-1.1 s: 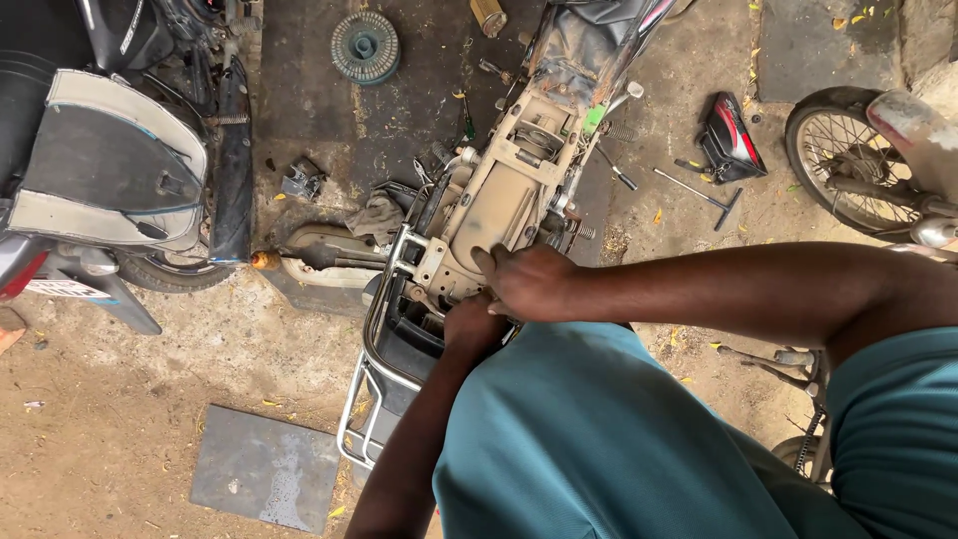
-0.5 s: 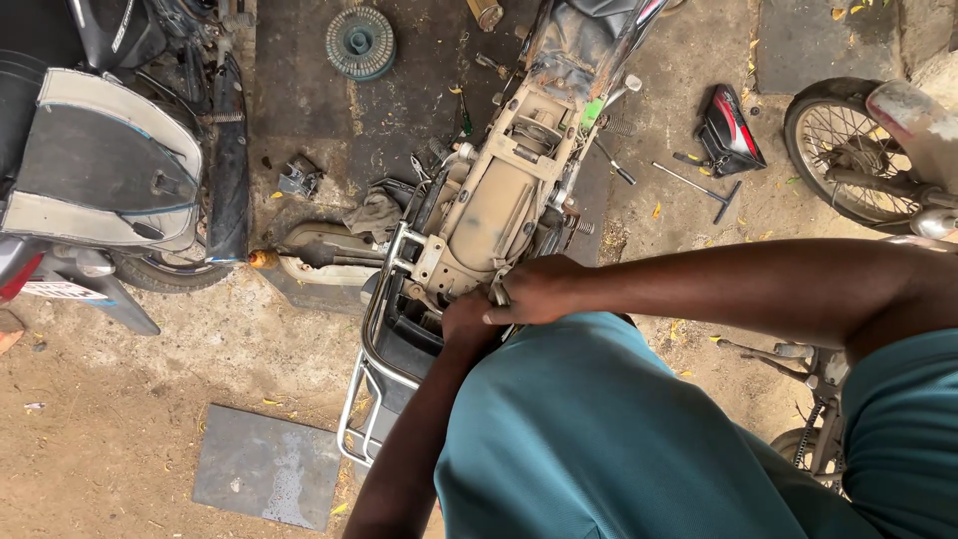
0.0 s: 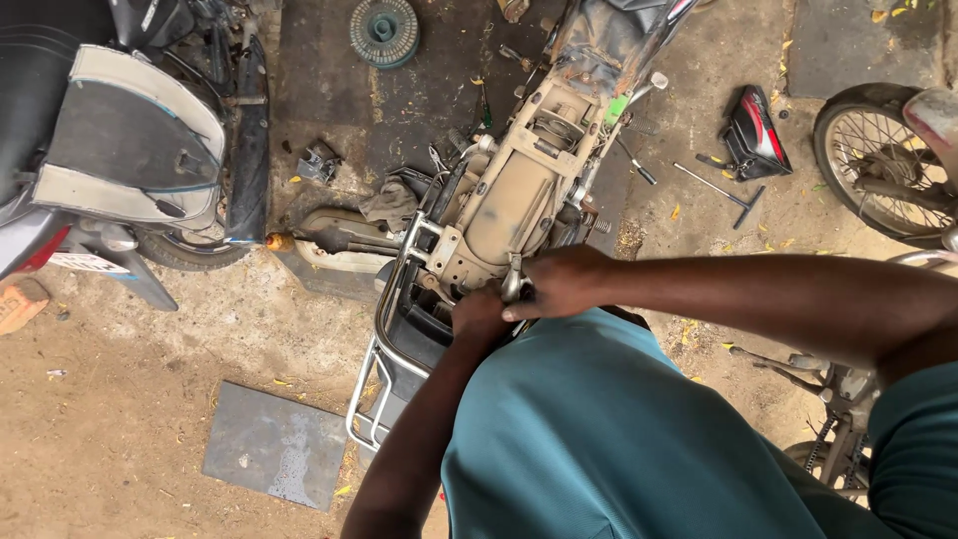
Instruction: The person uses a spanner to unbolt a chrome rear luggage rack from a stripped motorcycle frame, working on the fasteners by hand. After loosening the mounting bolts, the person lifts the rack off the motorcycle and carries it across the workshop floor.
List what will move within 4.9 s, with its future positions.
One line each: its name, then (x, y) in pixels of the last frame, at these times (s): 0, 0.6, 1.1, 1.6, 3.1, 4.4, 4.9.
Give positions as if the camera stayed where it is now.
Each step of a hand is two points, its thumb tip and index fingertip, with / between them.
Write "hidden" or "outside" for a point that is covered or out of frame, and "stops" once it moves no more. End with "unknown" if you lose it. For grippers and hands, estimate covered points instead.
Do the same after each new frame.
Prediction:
chrome luggage rack: (382, 338) (382, 338) (382, 338) (382, 338) (384, 353) outside outside
metal spanner: (513, 280) (523, 296) (515, 275) (597, 262) (683, 316) (645, 347) hidden
left hand: (511, 297)/(495, 292) (512, 290)/(499, 290) (508, 299)/(495, 289) (504, 302)/(497, 304) (427, 355)/(420, 384) outside outside
right hand: (514, 313)/(543, 279) (517, 291)/(514, 278) (545, 298)/(530, 301) (643, 260)/(604, 258) (703, 319)/(686, 307) (663, 334)/(652, 329) unknown

